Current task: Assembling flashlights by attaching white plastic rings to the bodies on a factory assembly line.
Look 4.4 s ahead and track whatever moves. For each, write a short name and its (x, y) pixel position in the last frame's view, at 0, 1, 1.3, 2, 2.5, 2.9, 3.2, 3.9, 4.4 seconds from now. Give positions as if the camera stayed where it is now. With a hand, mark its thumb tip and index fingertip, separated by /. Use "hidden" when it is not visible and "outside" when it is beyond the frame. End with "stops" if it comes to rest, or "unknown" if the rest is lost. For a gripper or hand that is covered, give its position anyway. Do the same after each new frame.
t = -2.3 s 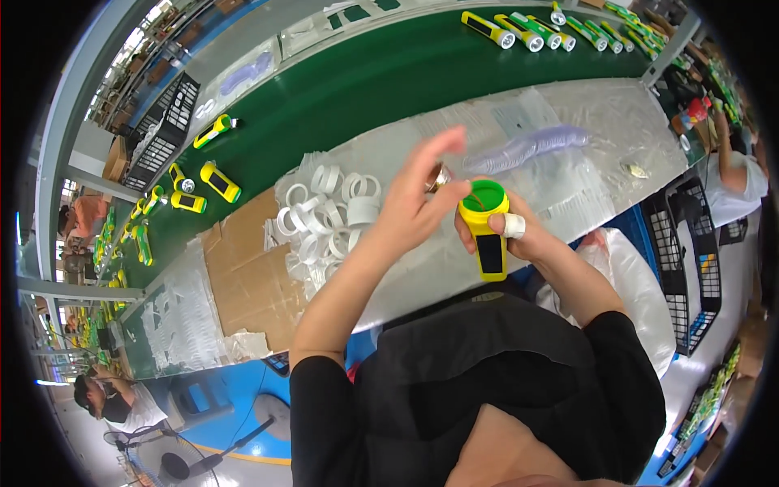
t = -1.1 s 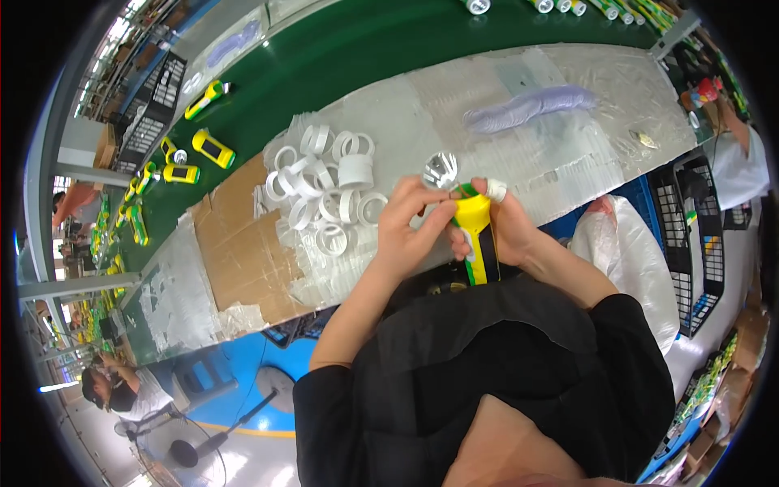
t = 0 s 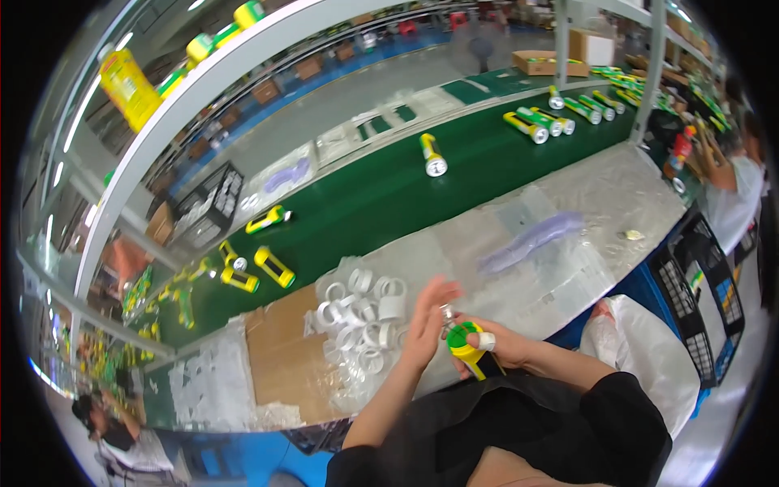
yellow and green flashlight: (475, 351) (522, 329) (528, 330) (495, 338) (457, 284) (455, 278) (456, 280) (449, 284) (447, 284)
white plastic ring: hidden hidden hidden hidden hidden (360, 280) (366, 280) (420, 253) (448, 227)
left hand: (432, 299)/(442, 294) (492, 275)/(477, 246) (489, 275)/(478, 246) (474, 318)/(485, 296) (374, 264)/(369, 237) (361, 289)/(364, 266) (367, 294)/(363, 265) (431, 273)/(424, 257) (456, 245)/(450, 235)
right hand: (469, 334)/(445, 335) (524, 299)/(505, 296) (532, 298)/(511, 296) (476, 315)/(462, 306) (446, 266)/(435, 253) (444, 264)/(437, 247) (445, 266)/(438, 248) (434, 271)/(427, 250) (427, 277)/(421, 254)

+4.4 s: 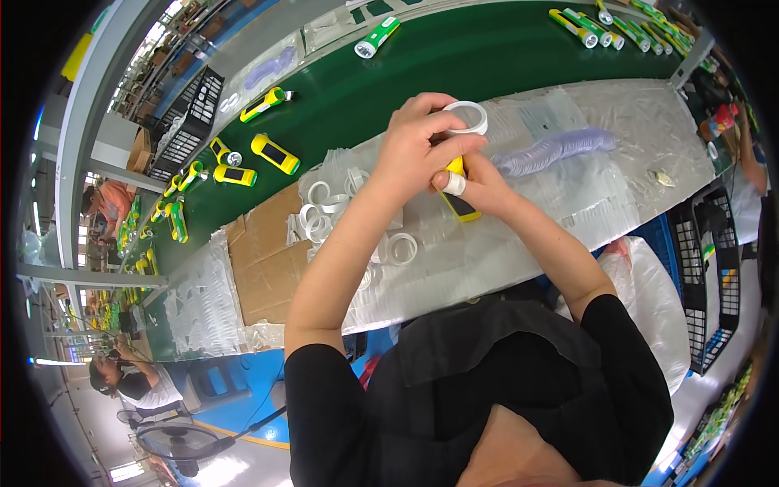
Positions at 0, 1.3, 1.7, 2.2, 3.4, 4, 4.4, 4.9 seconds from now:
yellow and green flashlight: (458, 190) (467, 203) (462, 210) (465, 212) (452, 183) (433, 52) (469, 45) (469, 45)
yellow and green flashlight: (275, 153) (275, 153) (275, 153) (275, 153) (275, 153) (275, 153) (313, 124) (435, 273)
white plastic ring: (464, 119) (473, 164) (473, 166) (473, 173) (476, 152) (467, 45) (478, 58) (478, 58)
left hand: (472, 143)/(465, 129) (489, 188)/(480, 157) (494, 191)/(483, 165) (494, 182)/(486, 153) (479, 216)/(464, 137) (324, 119)/(300, 102) (344, 130)/(337, 115) (401, 171)/(427, 158)
right hand: (432, 180)/(426, 149) (498, 171)/(485, 144) (499, 168)/(486, 143) (488, 177)/(492, 136) (493, 149)/(480, 119) (470, 40)/(473, 34) (427, 87)/(421, 84) (451, 232)/(430, 215)

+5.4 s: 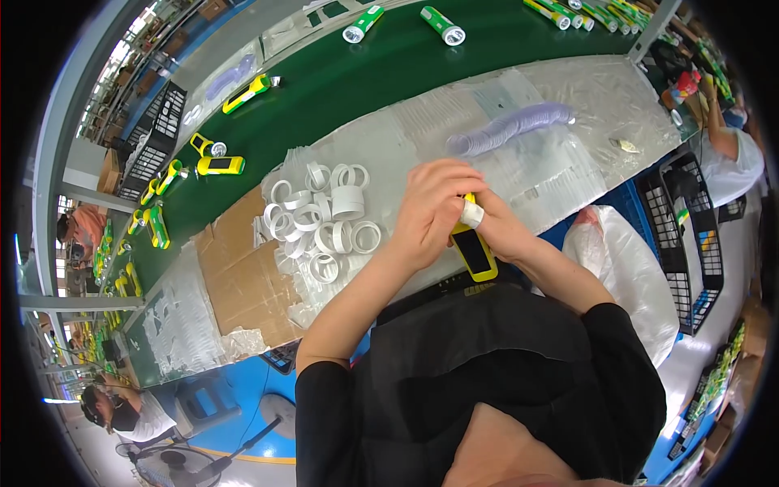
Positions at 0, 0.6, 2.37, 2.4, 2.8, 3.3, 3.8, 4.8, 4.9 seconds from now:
yellow and green flashlight: (472, 243) (498, 211) (413, 180) (414, 181) (414, 182) (417, 184) (415, 190) (424, 188) (423, 189)
white plastic ring: hidden hidden (383, 141) (382, 141) (392, 145) (416, 137) (422, 143) (430, 137) (430, 137)
left hand: (460, 194)/(475, 178) (458, 164)/(449, 132) (403, 171)/(388, 143) (404, 172)/(388, 143) (408, 178)/(397, 145) (432, 169)/(420, 138) (434, 177)/(422, 150) (444, 171)/(431, 142) (444, 171)/(431, 141)
right hand: (452, 196)/(436, 184) (497, 171)/(471, 164) (392, 161)/(382, 135) (393, 161)/(382, 135) (409, 156)/(391, 113) (445, 155)/(423, 123) (452, 142)/(424, 130) (430, 148)/(442, 116) (428, 154)/(439, 117)

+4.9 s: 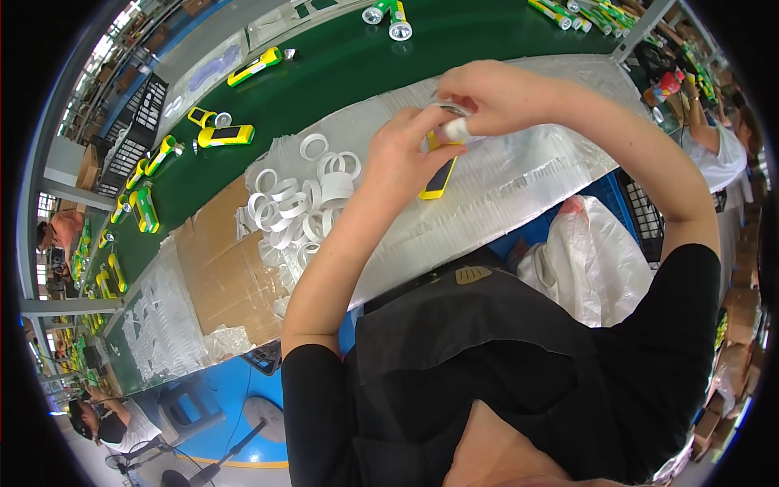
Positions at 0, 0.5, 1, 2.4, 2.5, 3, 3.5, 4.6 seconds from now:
yellow and green flashlight: (439, 166) (436, 164) (439, 177) (468, 18) stops
yellow and green flashlight: (256, 66) (256, 66) (256, 66) (295, 37) (330, 34) (423, 193) (450, 237) (435, 221)
white plastic ring: (449, 117) (443, 119) (466, 146) (486, 28) stops
left hand: (461, 149)/(452, 120) (449, 149)/(442, 120) (457, 214)/(449, 144) (304, 58)/(291, 38) (337, 65)/(321, 41) (384, 108)/(419, 107) (449, 205)/(452, 163) (414, 196)/(428, 168)
right hand: (448, 132)/(456, 101) (456, 137)/(469, 106) (458, 172)/(460, 127) (387, 60)/(385, 54) (364, 67)/(366, 57) (407, 189)/(394, 176) (423, 192)/(407, 179) (419, 188)/(398, 188)

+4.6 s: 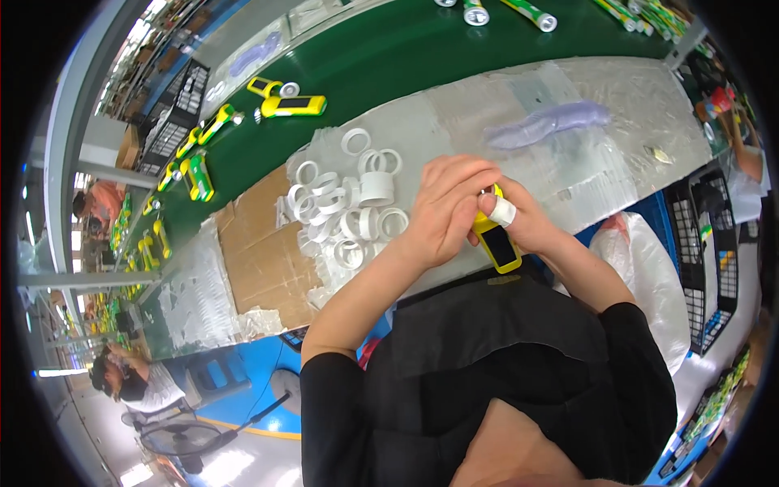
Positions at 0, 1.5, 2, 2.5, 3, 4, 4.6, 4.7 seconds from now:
yellow and green flashlight: (495, 233) (459, 167) (466, 172) (457, 184) (446, 184) (426, 16) stops
yellow and green flashlight: (293, 106) (293, 106) (293, 106) (293, 106) (293, 106) (293, 108) (429, 210) (434, 244)
white plastic ring: hidden (452, 126) (483, 126) (484, 126) (472, 123) (458, 25) (447, 25) (447, 25)
left hand: (474, 199)/(490, 173) (457, 163)/(453, 130) (489, 159)/(477, 127) (493, 159)/(478, 130) (484, 160)/(469, 123) (328, 93)/(323, 99) (386, 146)/(385, 128) (405, 151)/(417, 138)
right hand: (480, 193)/(458, 187) (466, 153)/(458, 95) (510, 145)/(496, 121) (477, 142)/(491, 113) (473, 137)/(476, 111) (445, 32)/(453, 20) (431, 171)/(418, 160) (442, 222)/(417, 199)

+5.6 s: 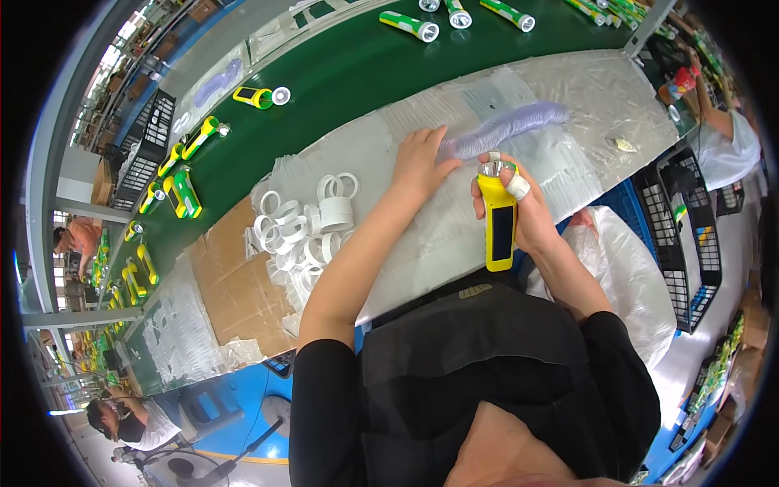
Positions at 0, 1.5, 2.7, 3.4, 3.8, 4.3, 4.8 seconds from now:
yellow and green flashlight: (499, 215) (403, 172) (418, 194) (413, 205) (402, 216) (395, 213) (380, 168)
white plastic ring: hidden (354, 141) (438, 141) (447, 139) (435, 141) (424, 146) (429, 145)
left hand: (454, 160)/(443, 125) (357, 160)/(341, 145) (453, 179)/(435, 149) (456, 176)/(443, 148) (447, 175)/(427, 149) (440, 174)/(421, 143) (423, 188)/(407, 132)
right hand: (504, 166)/(479, 158) (390, 159)/(381, 135) (461, 150)/(438, 128) (446, 152)/(472, 128) (431, 154)/(458, 120) (420, 157)/(424, 122) (403, 142)/(401, 123)

